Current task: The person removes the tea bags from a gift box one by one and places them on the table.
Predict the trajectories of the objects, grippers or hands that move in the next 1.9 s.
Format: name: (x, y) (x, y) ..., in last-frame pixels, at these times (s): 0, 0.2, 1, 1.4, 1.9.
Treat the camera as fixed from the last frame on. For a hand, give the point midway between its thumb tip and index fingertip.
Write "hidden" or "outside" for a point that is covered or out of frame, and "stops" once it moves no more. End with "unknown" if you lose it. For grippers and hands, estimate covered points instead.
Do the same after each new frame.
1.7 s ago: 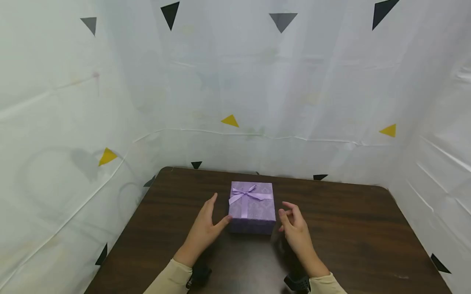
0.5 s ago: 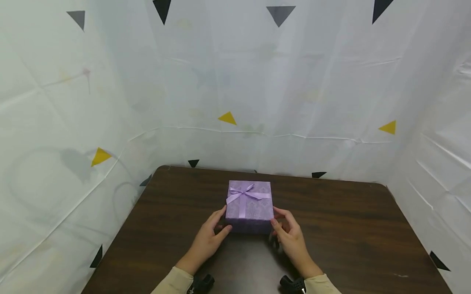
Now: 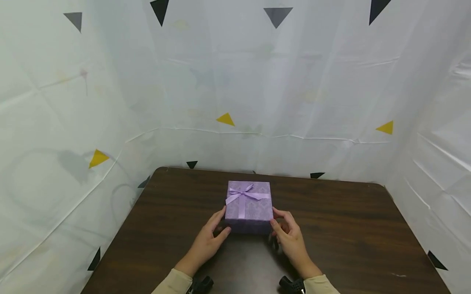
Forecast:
purple gift box lid with bow: (249, 202) (248, 202) (248, 198) (248, 196) (236, 199)
left hand: (231, 213) (228, 211) (229, 211) (227, 208) (215, 211)
right hand: (271, 212) (271, 211) (272, 211) (272, 208) (261, 210)

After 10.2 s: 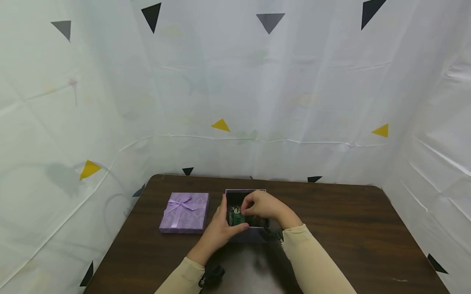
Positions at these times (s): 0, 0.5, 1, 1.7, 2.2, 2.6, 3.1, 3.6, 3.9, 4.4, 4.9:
teal and black tea bag: (238, 216) (250, 203) (271, 193) (289, 202) (281, 209) (283, 209) (284, 207) stops
right hand: (245, 211) (253, 202) (276, 192) (291, 200) (284, 208) (282, 209) (285, 206) (292, 198) (278, 201) (252, 203) (246, 200)

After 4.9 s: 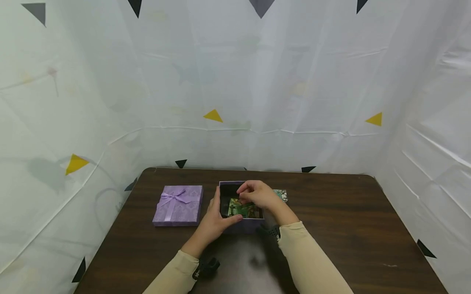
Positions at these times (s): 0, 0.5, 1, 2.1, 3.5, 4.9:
green and black tea bag: (239, 210) (239, 210) (238, 210) (233, 207) (239, 188) (305, 195)
right hand: (240, 192) (234, 198) (235, 204) (233, 197) (248, 182) (314, 191)

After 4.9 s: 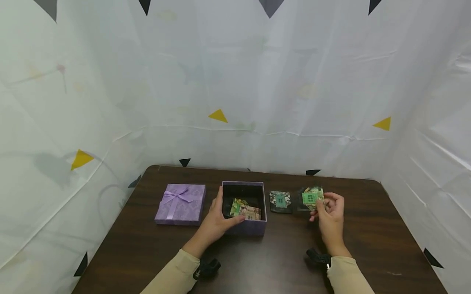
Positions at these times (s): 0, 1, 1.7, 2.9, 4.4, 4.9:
right hand: (318, 194) (308, 202) (308, 202) (284, 193) (240, 202) (239, 204)

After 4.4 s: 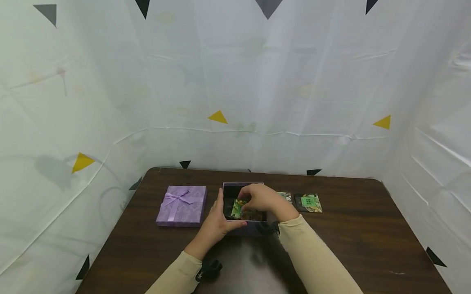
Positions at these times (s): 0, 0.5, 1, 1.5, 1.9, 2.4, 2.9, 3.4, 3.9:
pink and black tea bag: (252, 216) hidden hidden hidden (242, 210) (242, 208) (240, 200) (249, 187) (274, 185)
right hand: (241, 202) (240, 205) (240, 207) (244, 211) (241, 199) (240, 197) (241, 191) (256, 177) (279, 176)

